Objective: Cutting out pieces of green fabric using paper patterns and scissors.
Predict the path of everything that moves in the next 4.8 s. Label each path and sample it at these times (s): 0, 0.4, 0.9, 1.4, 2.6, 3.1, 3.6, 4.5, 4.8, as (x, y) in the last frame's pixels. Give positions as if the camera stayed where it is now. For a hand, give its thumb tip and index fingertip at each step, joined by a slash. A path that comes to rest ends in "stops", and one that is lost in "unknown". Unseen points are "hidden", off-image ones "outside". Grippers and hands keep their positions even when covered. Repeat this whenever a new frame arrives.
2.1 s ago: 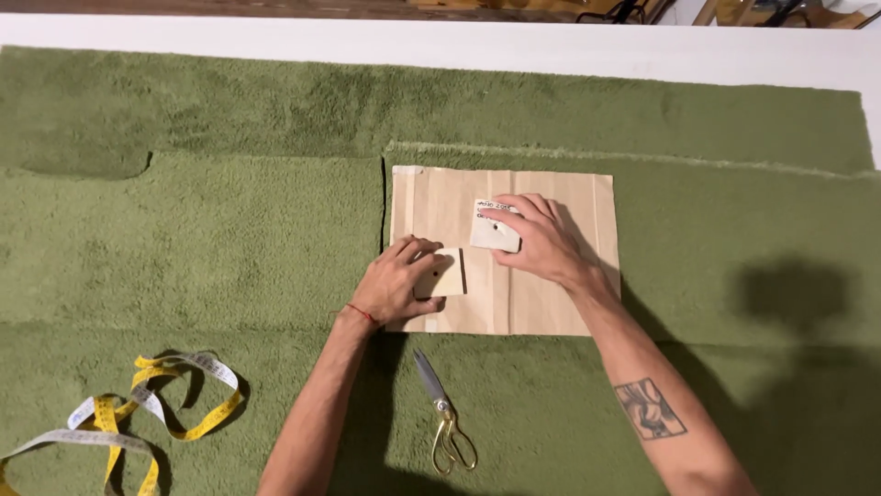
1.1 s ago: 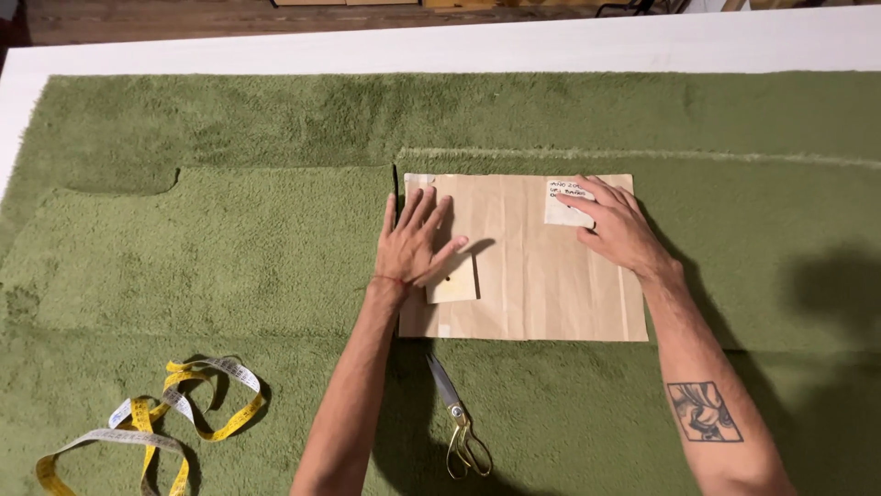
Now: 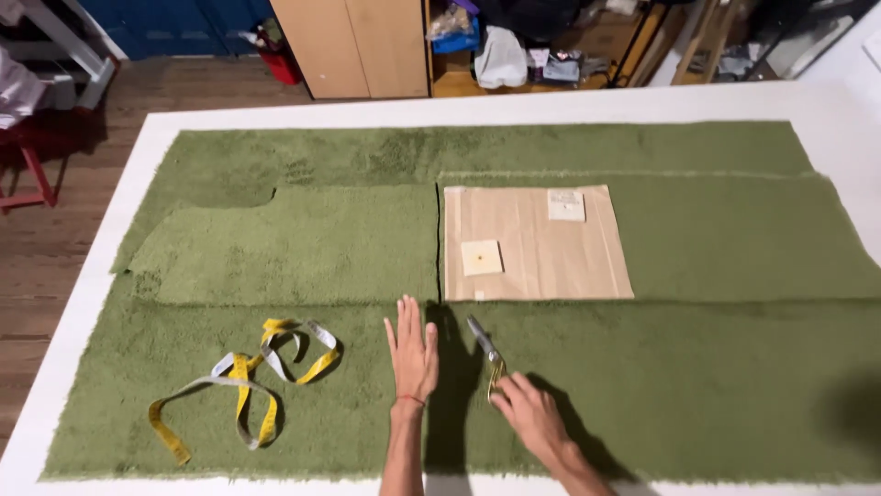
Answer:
gold-handled scissors: (494, 360) (491, 348) (584, 390) (720, 397) (666, 364) (669, 359) (670, 355) (669, 343) (677, 346)
left hand: (433, 326)/(412, 298) (455, 394)/(434, 359) (499, 388)/(482, 359) (673, 349)/(668, 338) (663, 321)/(666, 309) (672, 324)/(673, 311) (673, 324)/(674, 311) (670, 325)/(671, 311) (665, 323)/(664, 305)
right hand: (495, 400)/(500, 387) (494, 382)/(503, 362) (589, 430)/(573, 394) (754, 396)/(702, 421) (671, 377)/(666, 403) (672, 368)/(657, 391) (672, 365)/(658, 388) (673, 353)/(663, 376) (689, 352)/(679, 383)

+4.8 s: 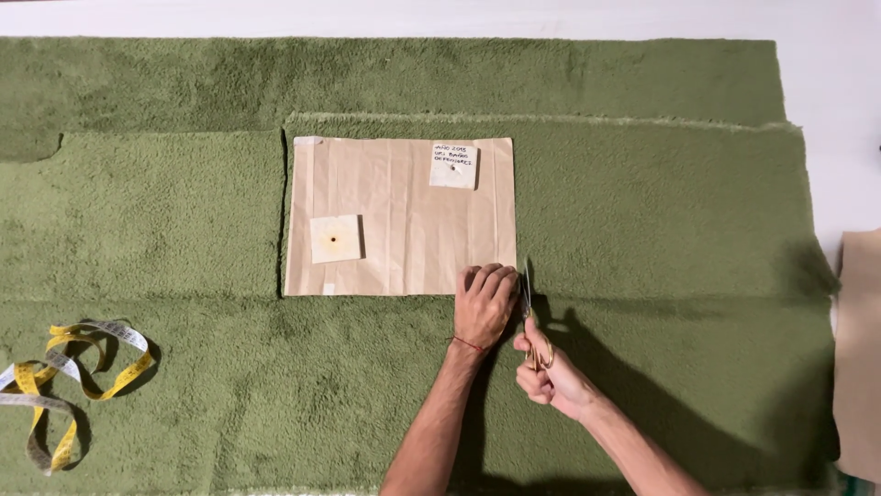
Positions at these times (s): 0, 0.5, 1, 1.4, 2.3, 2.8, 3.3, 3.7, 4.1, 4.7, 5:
gold-handled scissors: (529, 313) (525, 306) (523, 299) (522, 294) (520, 277) (519, 268) (515, 265) (513, 268) (512, 262) (520, 268) (520, 284)
left hand: (516, 290)/(513, 271) (513, 293)/(510, 275) (508, 295)/(508, 274) (509, 295)/(508, 275) (512, 297)/(508, 278) (513, 300)/(509, 277) (524, 322)/(512, 272) (523, 326)/(517, 285) (542, 342)/(522, 289) (521, 324)/(514, 291) (506, 290)/(498, 244)
right hand: (533, 324)/(523, 355) (526, 316)/(517, 347) (521, 312)/(510, 337) (517, 306)/(508, 329) (516, 284)/(519, 312) (519, 268)/(523, 300) (522, 252)/(522, 294) (515, 257)/(521, 296) (507, 268)/(514, 303) (526, 271)/(524, 308) (532, 275)/(522, 317)

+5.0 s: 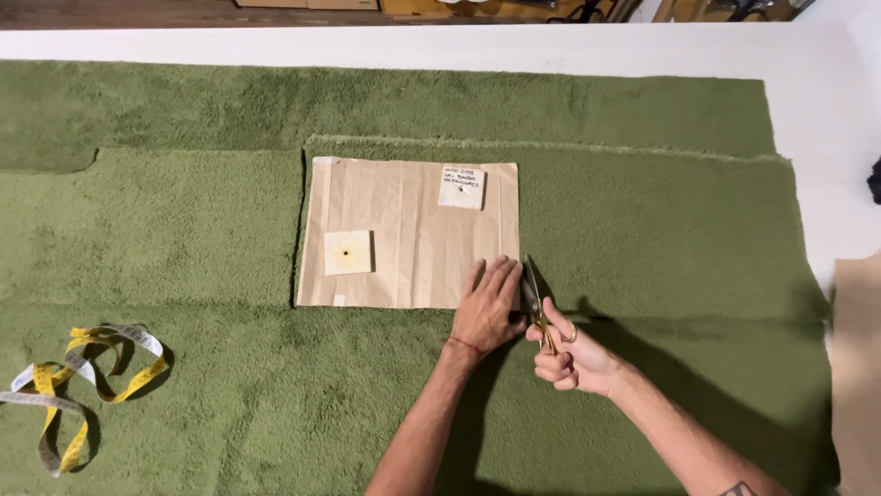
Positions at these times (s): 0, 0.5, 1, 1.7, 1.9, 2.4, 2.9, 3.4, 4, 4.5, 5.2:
gold-handled scissors: (538, 310) (546, 305) (538, 311) (526, 282) (526, 277) (525, 274) (528, 267) (531, 280) (527, 287) (526, 273) (526, 271)
left hand: (523, 315)/(518, 269) (514, 298)/(516, 261) (512, 286)/(515, 263) (508, 291)/(511, 265) (508, 291)/(511, 265) (508, 289)/(510, 265) (511, 292)/(512, 265) (506, 290)/(510, 263) (491, 281)/(493, 251) (500, 283)/(498, 258) (496, 289)/(499, 261)
right hand: (552, 303)/(539, 343) (570, 295)/(552, 337) (547, 310)/(536, 348) (525, 282)/(525, 316) (523, 282)/(527, 313) (520, 279)/(523, 306) (526, 269)/(525, 300) (534, 281)/(528, 316) (534, 289)/(526, 327) (527, 275)/(521, 311) (529, 271)/(522, 306)

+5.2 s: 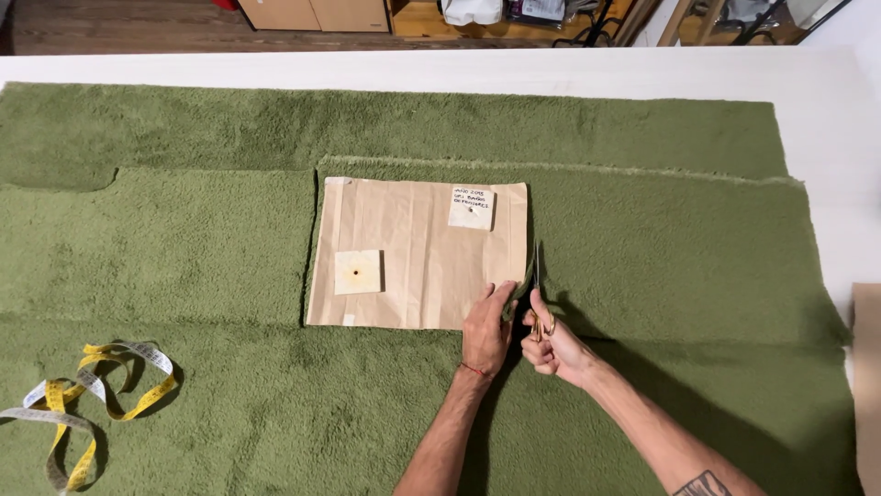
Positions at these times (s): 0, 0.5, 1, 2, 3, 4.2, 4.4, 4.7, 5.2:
gold-handled scissors: (535, 293) (536, 288) (536, 281) (532, 269) (535, 257) (542, 232) (540, 235) (540, 224) (541, 217)
left hand: (504, 311)/(509, 283) (509, 313)/(512, 288) (513, 312)/(515, 291) (549, 358)/(531, 308) (552, 370)/(540, 313) stops
right hand: (538, 294)/(531, 329) (533, 293)/(535, 323) (533, 285)/(533, 313) (532, 272)/(534, 302) (530, 257)/(529, 289) (537, 231)/(535, 264) (531, 234)/(530, 263) (535, 223)/(533, 253) (533, 217)/(532, 246)

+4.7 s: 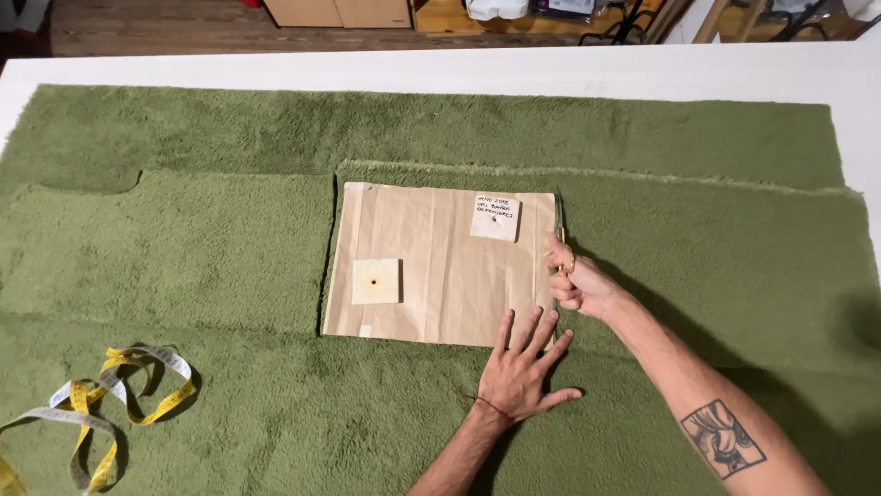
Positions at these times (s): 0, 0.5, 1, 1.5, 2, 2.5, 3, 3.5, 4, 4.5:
gold-handled scissors: (562, 237) (563, 231) (562, 225) (564, 217) (566, 212) (562, 209) (564, 249) (567, 428) outside outside
left hand: (581, 396)/(567, 330) (580, 394)/(567, 328) (579, 397)/(567, 329) (580, 397)/(567, 330) (581, 397)/(569, 330) (583, 400)/(568, 332) (586, 402)/(573, 336) outside/(508, 482) outside outside
right hand: (556, 236)/(555, 267) (554, 231)/(553, 260) (553, 226)/(555, 255) (555, 214)/(557, 244) (556, 211)/(561, 240) (556, 205)/(560, 238) (571, 242)/(561, 280) (593, 438)/(562, 465) outside outside

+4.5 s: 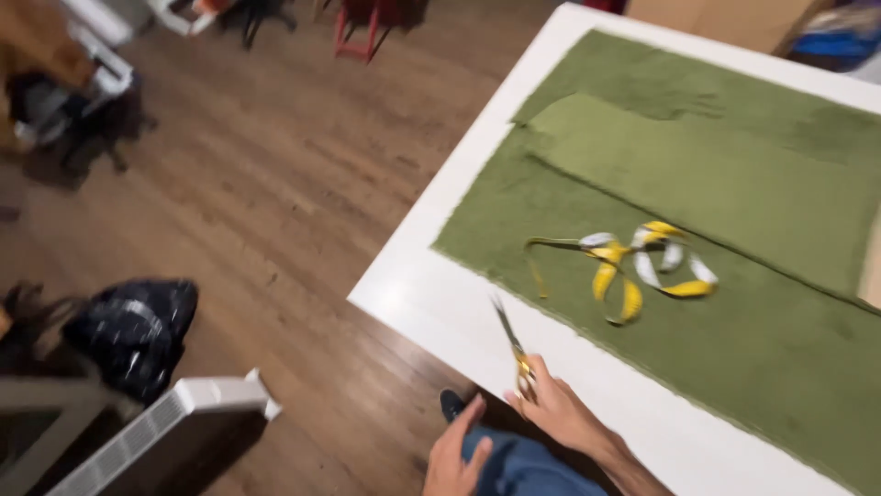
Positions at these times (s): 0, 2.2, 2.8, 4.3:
gold-handled scissors: (520, 358) hidden (648, 32) (861, 198)
left hand: (490, 446)/(478, 413) (529, 32)/(541, 47) outside outside

